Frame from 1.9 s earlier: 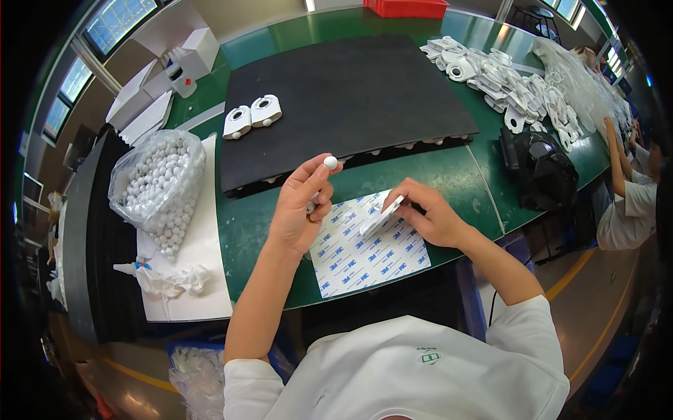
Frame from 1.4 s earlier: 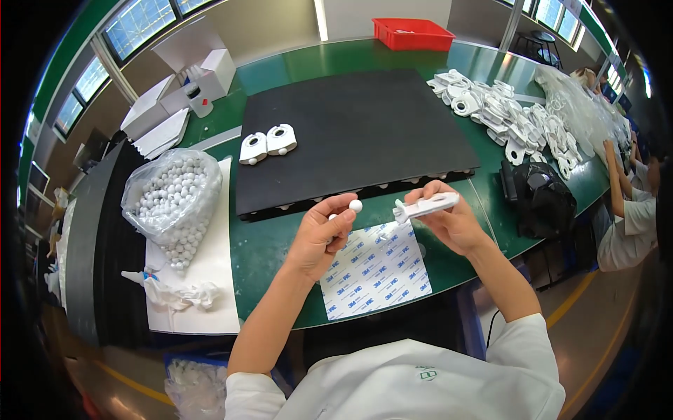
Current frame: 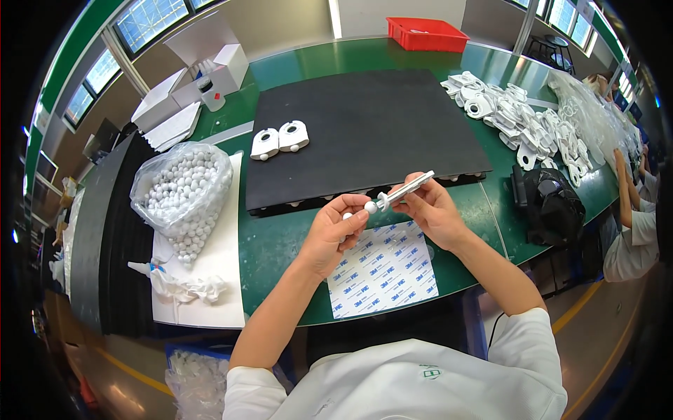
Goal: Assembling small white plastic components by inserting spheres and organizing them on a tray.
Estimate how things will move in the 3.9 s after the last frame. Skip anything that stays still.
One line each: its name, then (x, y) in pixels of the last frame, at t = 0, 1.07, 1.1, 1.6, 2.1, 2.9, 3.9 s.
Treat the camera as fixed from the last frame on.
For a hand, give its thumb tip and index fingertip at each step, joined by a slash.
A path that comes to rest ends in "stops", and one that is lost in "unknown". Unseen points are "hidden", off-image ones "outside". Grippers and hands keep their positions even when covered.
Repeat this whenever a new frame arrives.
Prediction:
white plastic bracket with hole: (403, 190) (338, 125) (339, 123) (323, 128) stops
white plastic bracket with hole: hidden hidden hidden hidden hidden (403, 229) (421, 223)
small white ball: (370, 207) (342, 142) (343, 138) (327, 139) stops
left hand: (367, 212)/(368, 201) (333, 184)/(353, 201) (336, 185)/(356, 200) (352, 207)/(360, 196) (355, 197)/(367, 211) (352, 197)/(356, 198) (353, 199)/(360, 197)
right hand: (407, 192)/(404, 185) (343, 115)/(346, 110) (341, 115)/(344, 112) (443, 88)/(436, 78) (493, 107)/(489, 103) (416, 230)/(412, 222) (419, 225)/(416, 223)

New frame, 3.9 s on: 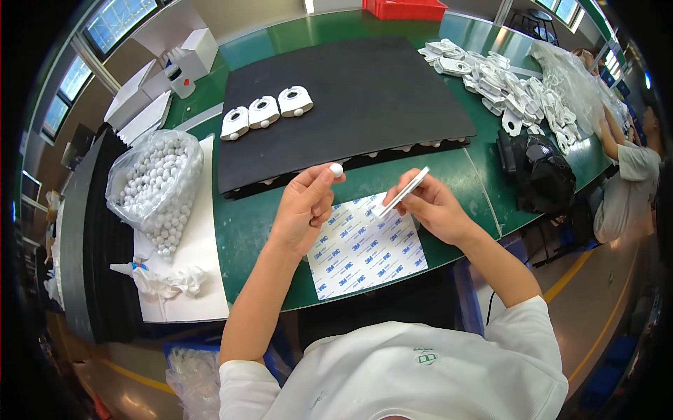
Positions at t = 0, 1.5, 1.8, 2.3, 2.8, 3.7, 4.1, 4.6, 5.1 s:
white plastic bracket with hole: (403, 193) (399, 155) (394, 163) (391, 168) (366, 153) (326, 93) stops
white plastic bracket with hole: hidden hidden hidden hidden hidden hidden (509, 108) (491, 85) (384, 188)
small white ball: (336, 169) (348, 177) (352, 183) (357, 187) (353, 187) (332, 103) stops
small white ball: hidden hidden hidden hidden hidden (323, 190) (326, 187) (322, 183) (316, 170)
left hand: (328, 172)/(336, 169) (344, 179)/(352, 167) (354, 193)/(351, 175) (359, 197)/(359, 180) (362, 197)/(345, 171) (327, 190)/(330, 164) (322, 174)/(334, 167) (311, 166)/(325, 178) (301, 156)/(324, 164)
right hand: (402, 196)/(398, 193) (399, 160)/(392, 149) (394, 168)/(389, 160) (390, 172)/(388, 165) (374, 159)/(364, 143) (470, 68)/(477, 66) (501, 103)/(523, 103) (500, 90)/(500, 86) (396, 183)/(391, 181)

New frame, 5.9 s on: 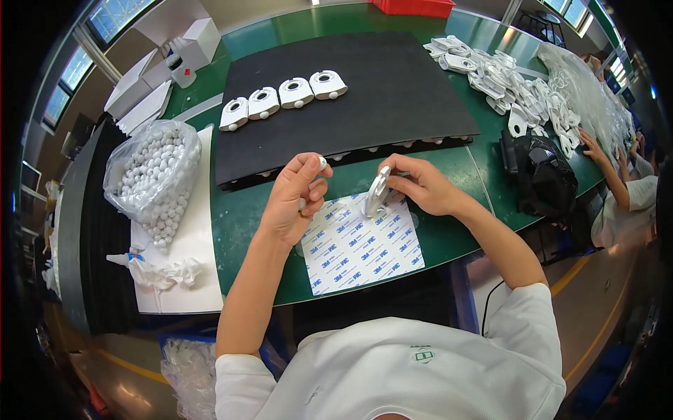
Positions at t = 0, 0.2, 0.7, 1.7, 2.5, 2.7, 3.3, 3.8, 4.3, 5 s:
white plastic bracket with hole: (376, 192) (374, 210) (412, 161) (397, 176) (389, 157) (386, 156) (389, 152) (371, 155) (385, 153) (385, 156)
small white ball: (322, 163) (322, 161) (340, 173) (344, 166) (354, 176) (355, 178) (361, 180) (343, 184) (360, 183) (358, 183)
left hand: (311, 155)/(320, 162) (312, 155)/(319, 158) (338, 174)/(341, 162) (342, 171)/(348, 158) (354, 187)/(350, 172) (354, 189)/(351, 174) (353, 190)/(353, 176) (342, 195)/(338, 182) (355, 194)/(353, 181) (355, 194)/(353, 181)
right hand: (388, 180)/(382, 178) (384, 197)/(375, 196) (408, 164)/(406, 157) (399, 178)/(407, 172) (389, 165)/(385, 153) (388, 165)/(381, 152) (391, 169)/(380, 150) (379, 170)/(365, 153) (392, 168)/(379, 153) (390, 168)/(379, 152)

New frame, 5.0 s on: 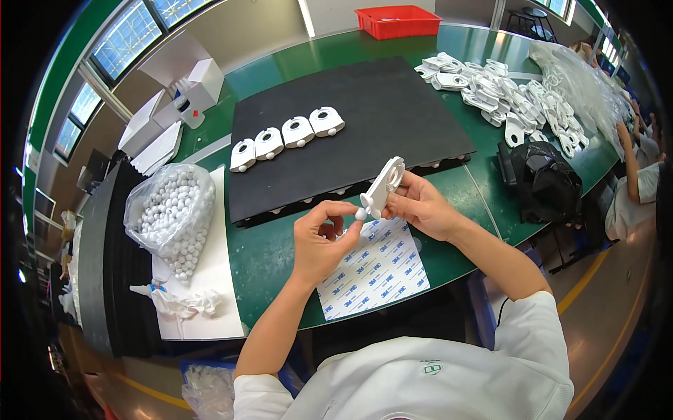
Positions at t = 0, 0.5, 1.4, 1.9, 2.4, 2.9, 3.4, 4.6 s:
white plastic bracket with hole: (383, 187) (381, 187) (377, 112) (352, 110) (348, 109) (353, 108) (362, 99) (361, 112)
small white ball: (361, 214) (366, 214) (381, 131) (359, 120) (355, 120) (362, 110) (362, 110) hidden
handful of small white balls: hidden hidden (253, 215) (147, 210) hidden hidden hidden hidden
3M printed backing sheet: (372, 269) (372, 269) (372, 269) (372, 269) (372, 269) (372, 269) (372, 269) (350, 243)
left hand: (359, 225)/(355, 213) (360, 223)/(352, 223) (228, 170)/(244, 174) (135, 200)/(147, 199) (149, 193)/(145, 181) (330, 271)/(326, 226) (347, 330)/(333, 256) (329, 277)/(306, 228)
right hand: (389, 197)/(378, 183) (387, 200)/(376, 183) (378, 109)/(380, 102) (359, 103)/(363, 100) (407, 122)/(398, 114) (373, 107)/(367, 100) (377, 99)/(374, 99) (391, 260)/(377, 214)

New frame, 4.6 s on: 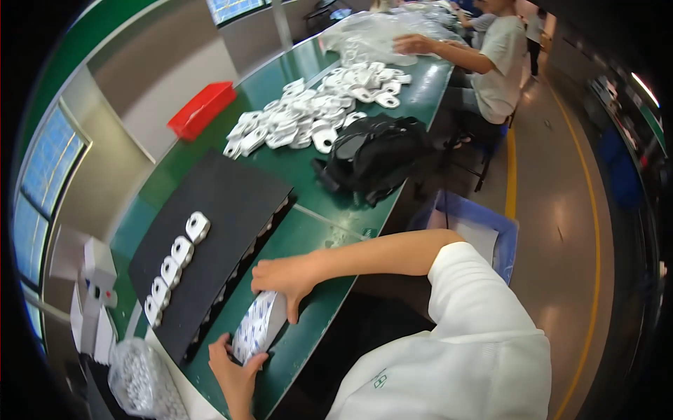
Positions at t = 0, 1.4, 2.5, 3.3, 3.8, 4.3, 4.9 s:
3M printed backing sheet: (259, 327) (500, 171) hidden hidden hidden hidden hidden
glossy white adhesive dot sheet: hidden hidden hidden (98, 333) (105, 339) (72, 314) (185, 386)
left hand: (265, 359)/(224, 336) (259, 346)/(225, 326) (260, 344)/(226, 321) (93, 329)/(87, 331) (116, 326)/(116, 335) (83, 328)/(84, 328) outside
right hand: (297, 317)/(261, 292) (499, 194)/(501, 198) (503, 217)/(503, 218) (301, 290)/(285, 284) (300, 277)/(291, 277) (298, 277)/(291, 277) (287, 285)/(271, 280)

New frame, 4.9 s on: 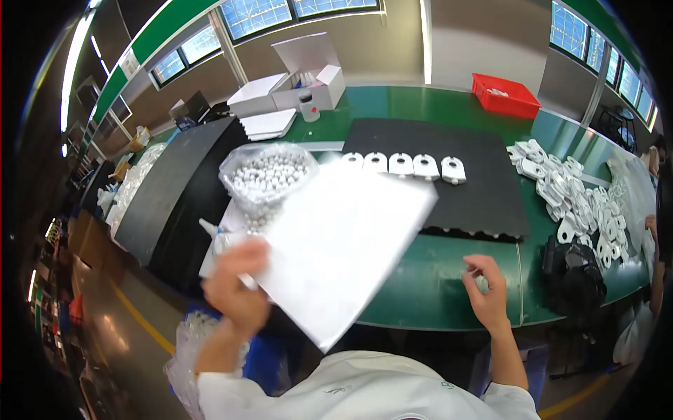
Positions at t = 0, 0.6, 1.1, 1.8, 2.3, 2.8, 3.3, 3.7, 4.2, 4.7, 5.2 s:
glossy white adhesive dot sheet: (339, 241) (395, 294) (404, 292) (407, 296) (410, 296) (408, 303) (417, 309) (416, 306) (411, 306) (410, 308) (404, 304)
left hand: (268, 254)/(262, 255) (351, 343)/(343, 326) (386, 340)/(391, 339) (383, 339)/(389, 339) (393, 336)/(403, 339) (392, 344)/(401, 348) (390, 347)/(400, 353) stops
right hand: (466, 277)/(467, 264) (414, 340)/(415, 315) (407, 347)/(403, 336) (431, 320)/(431, 315) (425, 328)/(424, 325) (427, 301)/(428, 299) (409, 285)/(410, 283) (409, 304)/(409, 302) (442, 276)/(440, 272) (441, 271)/(444, 269) (433, 303)/(430, 299)

